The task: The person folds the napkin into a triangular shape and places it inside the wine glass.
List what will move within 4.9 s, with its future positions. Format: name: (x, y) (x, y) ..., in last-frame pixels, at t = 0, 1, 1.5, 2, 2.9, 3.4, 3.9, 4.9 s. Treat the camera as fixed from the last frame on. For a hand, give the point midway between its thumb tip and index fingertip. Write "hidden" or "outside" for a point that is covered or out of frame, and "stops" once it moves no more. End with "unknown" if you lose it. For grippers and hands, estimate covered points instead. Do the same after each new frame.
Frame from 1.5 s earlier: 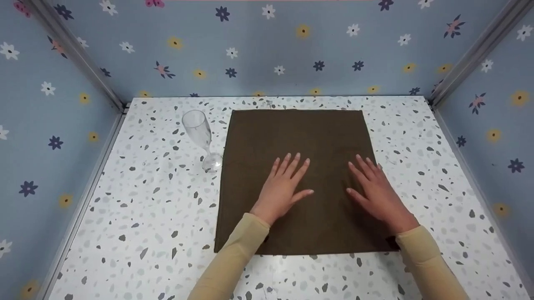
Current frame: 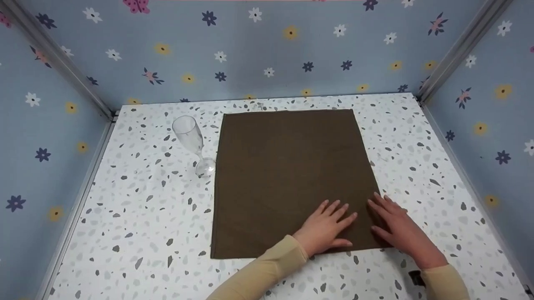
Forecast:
left hand: (348, 225) (355, 238) (356, 240) (355, 238) (365, 239) (367, 233) (358, 219) (344, 201)

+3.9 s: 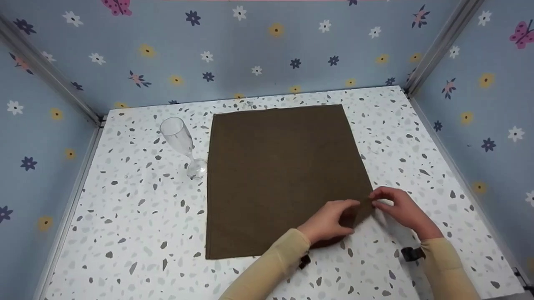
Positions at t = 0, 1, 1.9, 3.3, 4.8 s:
left hand: (351, 213) (336, 195) (325, 191) (282, 169) (280, 171)
right hand: (364, 197) (349, 184) (346, 179) (313, 155) (317, 162)

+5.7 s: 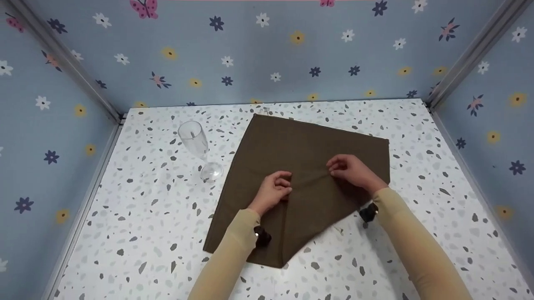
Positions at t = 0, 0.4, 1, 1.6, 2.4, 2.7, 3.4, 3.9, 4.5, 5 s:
brown cloth napkin: (295, 182) (294, 179) (293, 173) (293, 173) (295, 176) (296, 180) (296, 184) (294, 182) (291, 177) (288, 173)
left hand: (285, 179) (272, 167) (264, 144) (262, 162) (262, 167) (263, 169) (266, 169) (265, 162) (261, 144) (255, 131)
right hand: (323, 166) (309, 154) (303, 137) (304, 144) (308, 154) (313, 161) (310, 163) (305, 153) (299, 134) (295, 122)

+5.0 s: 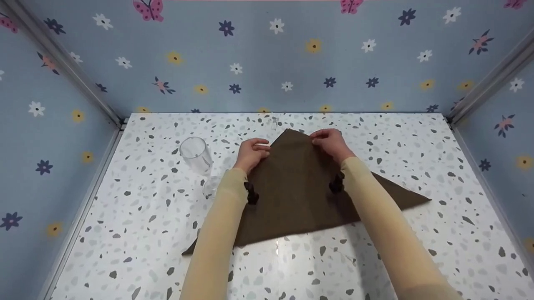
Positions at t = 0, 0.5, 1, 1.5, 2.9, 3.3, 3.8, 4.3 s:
left hand: (263, 145) (258, 150) (256, 154) (253, 154) (240, 172) (241, 168) (239, 169) (245, 177)
right hand: (306, 136) (306, 137) (318, 144) (320, 141) (349, 161) (353, 167) stops

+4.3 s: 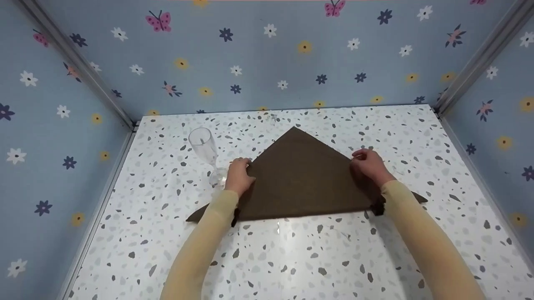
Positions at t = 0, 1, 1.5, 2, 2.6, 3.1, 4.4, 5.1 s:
left hand: (248, 167) (273, 188) (295, 202) (304, 218) (302, 220) (297, 220) (225, 217) (222, 215)
right hand: (347, 155) (331, 180) (316, 195) (301, 210) (299, 216) (299, 218) (352, 206) (383, 201)

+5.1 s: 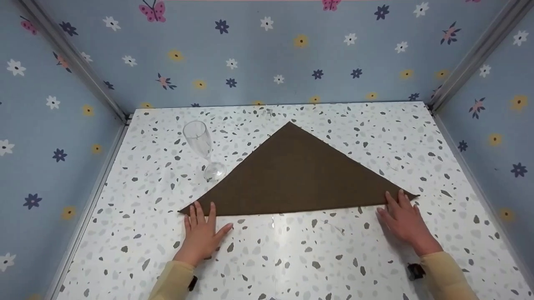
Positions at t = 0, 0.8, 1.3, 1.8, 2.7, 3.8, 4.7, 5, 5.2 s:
left hand: (217, 209) (208, 204) (211, 205) (239, 197) (277, 158) (277, 161) (268, 173) (276, 161) (283, 155)
right hand: (377, 196) (381, 199) (379, 200) (336, 203) (277, 197) (281, 194) (295, 180) stops

